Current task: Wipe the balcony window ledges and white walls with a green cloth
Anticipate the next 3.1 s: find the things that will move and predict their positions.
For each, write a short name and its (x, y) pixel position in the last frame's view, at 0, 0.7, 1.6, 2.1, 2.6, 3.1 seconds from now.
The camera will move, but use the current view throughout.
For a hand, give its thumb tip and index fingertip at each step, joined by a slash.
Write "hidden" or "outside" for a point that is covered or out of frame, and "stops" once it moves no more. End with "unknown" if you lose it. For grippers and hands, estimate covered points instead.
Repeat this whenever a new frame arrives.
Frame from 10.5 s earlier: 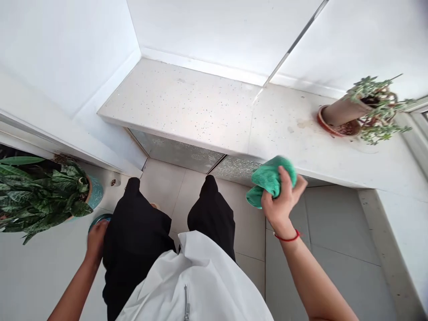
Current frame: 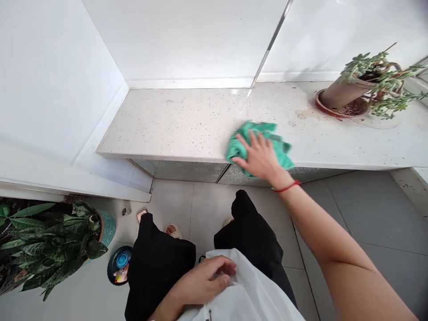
green cloth: (259, 147) (250, 148) (282, 159) (297, 164) (310, 163) (265, 160)
left hand: (229, 280)/(237, 270) (246, 257)/(235, 271) (219, 152)/(227, 129) (217, 151)/(223, 128) (213, 149)/(213, 127) (218, 147)/(226, 130)

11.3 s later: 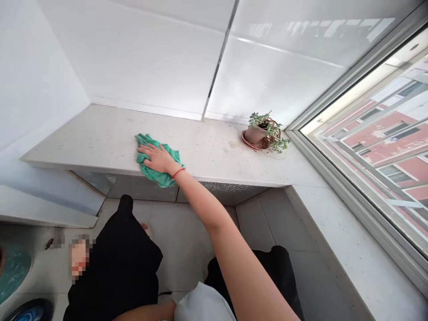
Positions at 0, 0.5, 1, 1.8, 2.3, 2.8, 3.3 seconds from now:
green cloth: (158, 160) (252, 173) (195, 167) (206, 155) (212, 132) (231, 133) (214, 134)
right hand: (146, 161)/(139, 150) (238, 168)/(233, 158) (185, 167)/(178, 156) (194, 154)/(185, 146) (205, 124)/(203, 123) (221, 124)/(224, 122) (203, 127)/(206, 118)

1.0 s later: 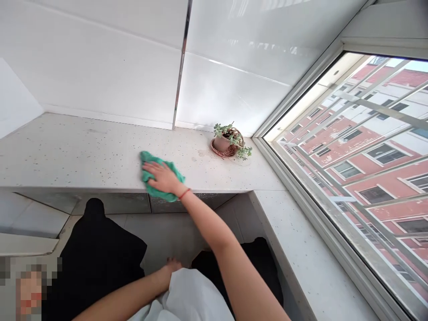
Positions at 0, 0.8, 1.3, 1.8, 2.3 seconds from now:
green cloth: (161, 177) (174, 164) (184, 139) (203, 140) (185, 141)
left hand: (185, 279)/(184, 272) (178, 255)/(182, 244) (182, 244)/(185, 242) (175, 249)/(178, 244) (179, 257)/(184, 248)
right hand: (149, 178)/(143, 166) (161, 163)/(153, 155) (177, 132)/(175, 130) (192, 131)/(195, 129) (173, 135)/(177, 125)

